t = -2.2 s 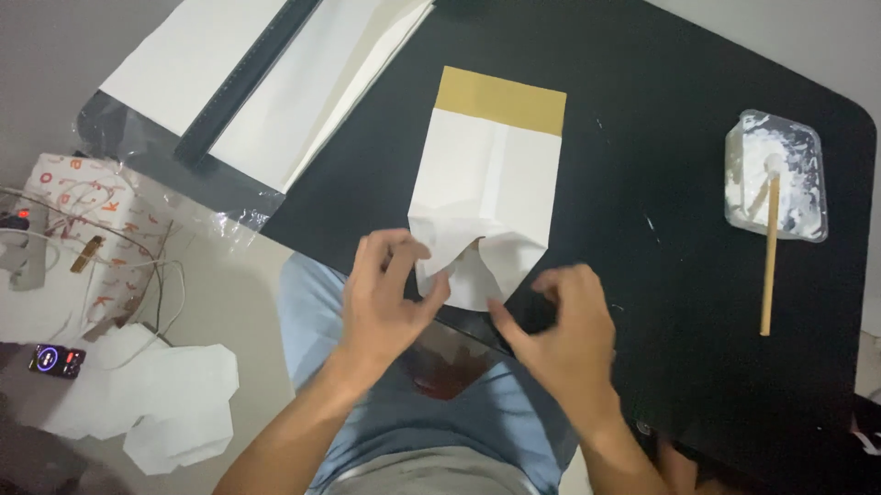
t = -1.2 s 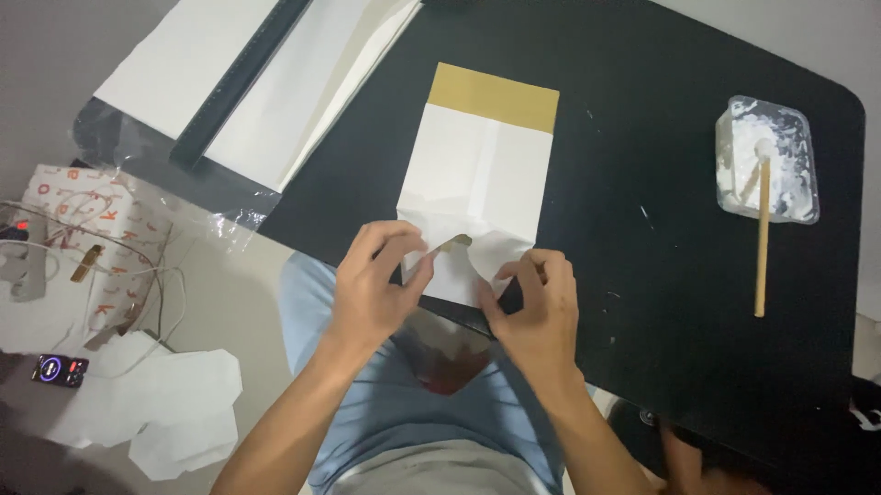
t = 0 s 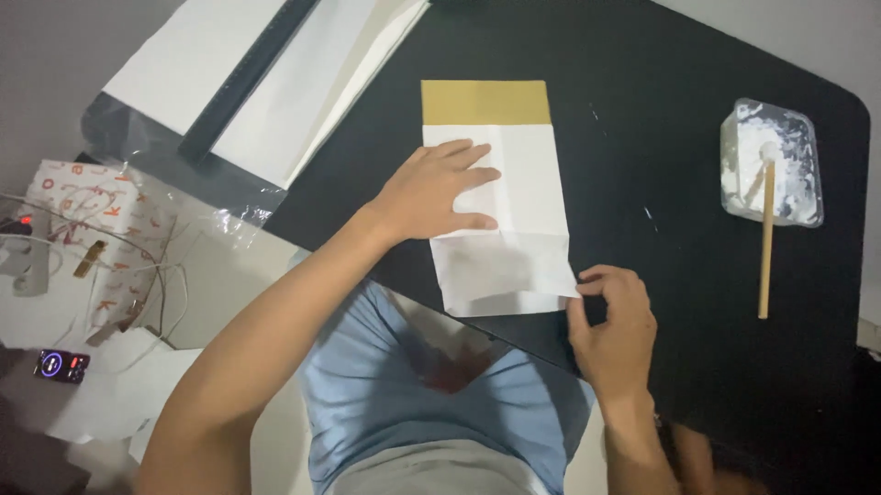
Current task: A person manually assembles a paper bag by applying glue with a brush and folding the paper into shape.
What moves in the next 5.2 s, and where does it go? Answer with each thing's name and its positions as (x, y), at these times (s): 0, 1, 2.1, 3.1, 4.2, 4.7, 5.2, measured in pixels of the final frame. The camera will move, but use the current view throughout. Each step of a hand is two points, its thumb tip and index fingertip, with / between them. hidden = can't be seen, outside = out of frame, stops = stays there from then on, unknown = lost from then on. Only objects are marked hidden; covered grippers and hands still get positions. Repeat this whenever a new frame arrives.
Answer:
left hand: (497, 223)/(496, 175) (465, 243)/(498, 236) (414, 242)/(449, 225) (435, 257)/(448, 234) (508, 228)/(505, 228) (505, 255)/(508, 250) (481, 230)/(478, 217)
right hand: (576, 295)/(578, 297) (556, 291)/(555, 283) (592, 252)/(585, 215) (533, 254)/(526, 217) (552, 251)/(540, 204) (555, 250)/(547, 202) (554, 229)/(541, 209)

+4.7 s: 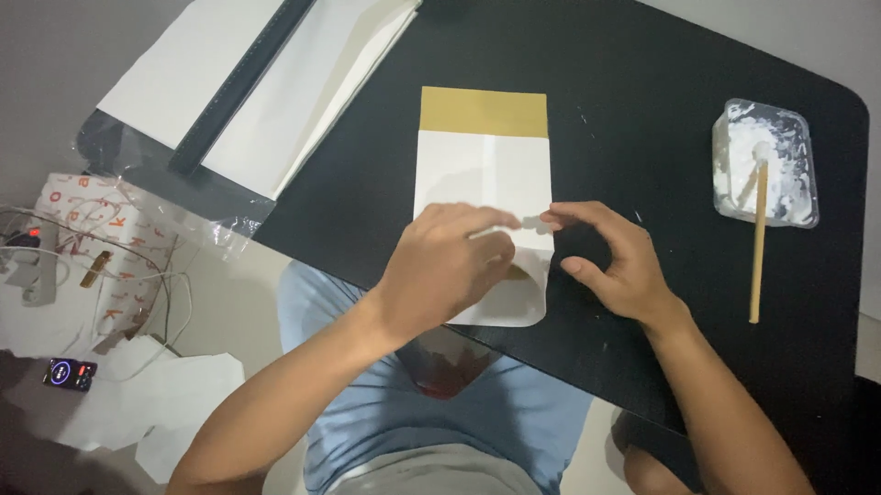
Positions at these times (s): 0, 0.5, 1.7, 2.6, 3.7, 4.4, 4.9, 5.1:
white paper bag with mustard band: (483, 205) (489, 202) (497, 197) (486, 181) (482, 202) (491, 210) (482, 206) (485, 201)
left hand: (508, 260)/(511, 255) (483, 236)/(481, 222) (476, 208)/(488, 187) (476, 198)/(478, 165) (464, 213)/(475, 185) (476, 277)/(476, 241) (463, 273)/(479, 242) (461, 280)/(471, 258)
right hand: (559, 254)/(551, 206) (559, 233)/(546, 212) (597, 276)/(601, 256) (508, 320)/(515, 318) (594, 299)/(600, 300) (595, 317)/(586, 316) (541, 223)/(526, 199) (512, 201)/(503, 169)

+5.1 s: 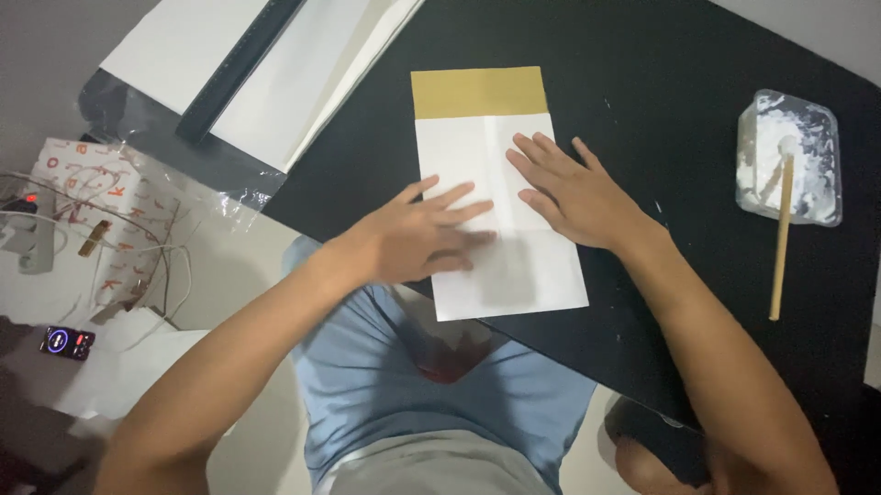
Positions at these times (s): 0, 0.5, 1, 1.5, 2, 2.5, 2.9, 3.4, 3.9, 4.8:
left hand: (467, 269)/(477, 247) (473, 313)/(462, 304) (487, 280)/(491, 216) (487, 290)/(492, 222) (488, 313)/(493, 205) (486, 318)/(490, 202) (484, 319)/(490, 201) (480, 320)/(491, 203) (473, 230)/(491, 210) (568, 354)/(584, 349)
right hand: (522, 190)/(513, 158) (520, 193)/(511, 158) (552, 321)/(558, 304) (558, 312)/(570, 305) (547, 315)/(550, 307) (529, 318)/(532, 308) (530, 321)/(533, 309) (529, 318)/(528, 308) (540, 181)/(527, 153) (528, 169)/(508, 141)

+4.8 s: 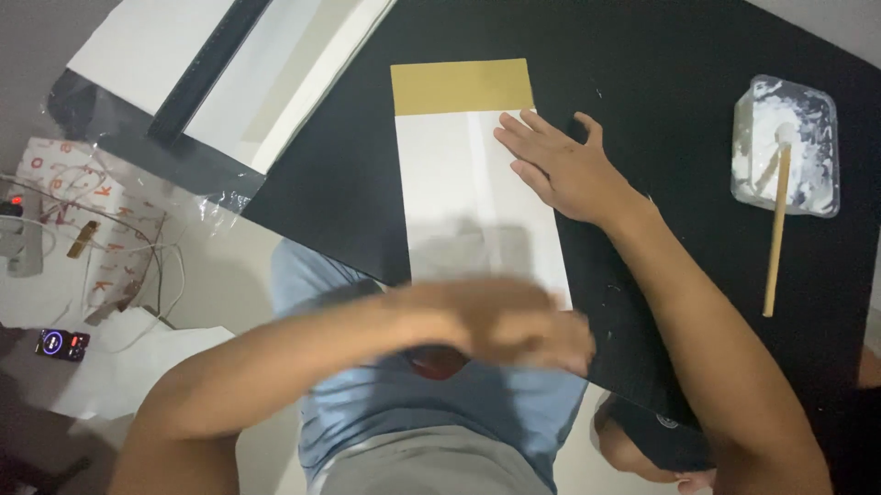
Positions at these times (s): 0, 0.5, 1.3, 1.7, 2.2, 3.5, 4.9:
left hand: (559, 348)/(577, 342) (476, 255)/(498, 242) (475, 309)/(516, 188) (467, 324)/(524, 198) (477, 329)/(521, 200) (470, 329)/(510, 186) (478, 329)/(508, 179)
right hand: (519, 162)/(499, 133) (515, 160)/(498, 132) (523, 323)/(525, 305) (506, 321)/(508, 304) (508, 330)/(506, 320) (515, 313)/(514, 302) (581, 249)/(578, 247)

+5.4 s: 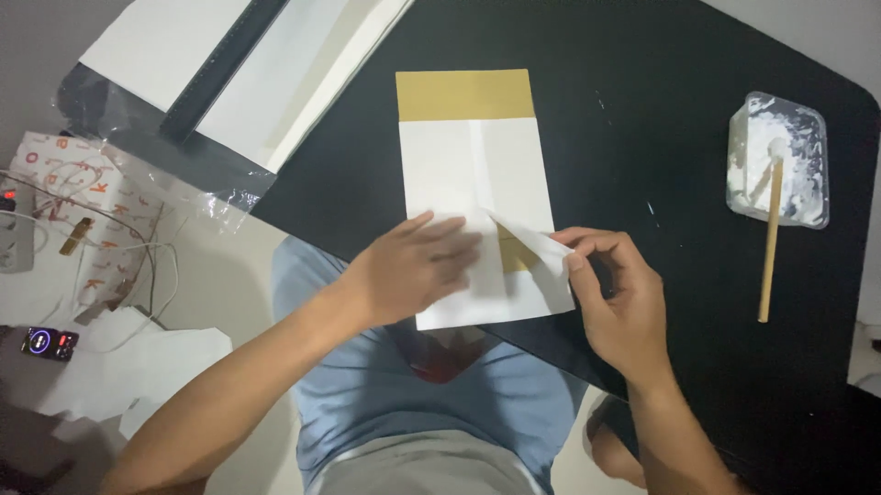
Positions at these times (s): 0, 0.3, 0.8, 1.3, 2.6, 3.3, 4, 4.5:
left hand: (462, 284)/(464, 266) (469, 296)/(473, 283) (462, 264)/(473, 250) (461, 260)/(470, 243) (453, 242)/(466, 219) (464, 257)/(477, 235) (459, 255)/(466, 227) (462, 250)/(464, 220)
right hand: (573, 256)/(571, 261) (558, 275)/(557, 277) (511, 311)/(512, 311) (499, 328)/(508, 304) (524, 297)/(524, 293) (515, 303)/(515, 299) (510, 305)/(509, 302) (506, 313)/(503, 309)

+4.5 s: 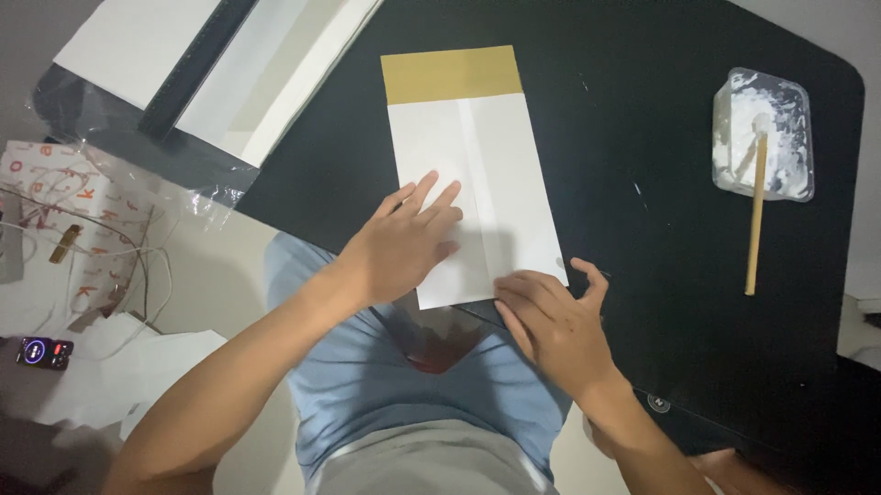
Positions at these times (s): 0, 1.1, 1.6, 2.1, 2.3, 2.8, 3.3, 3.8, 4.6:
left hand: (454, 243)/(455, 213) (469, 257)/(478, 238) (466, 207)/(485, 183) (487, 333)/(459, 326) (461, 180)/(462, 176) (453, 246)/(461, 240) (446, 161)/(450, 135) (463, 308)/(482, 286) (484, 334)/(496, 297)
right hand: (500, 305)/(498, 301) (496, 170)/(478, 139) (496, 165)/(478, 137) (494, 161)/(477, 134) (496, 159)/(478, 133) (494, 160)/(476, 132) (492, 156)/(476, 131) (497, 161)/(477, 131) (508, 178)/(492, 150)

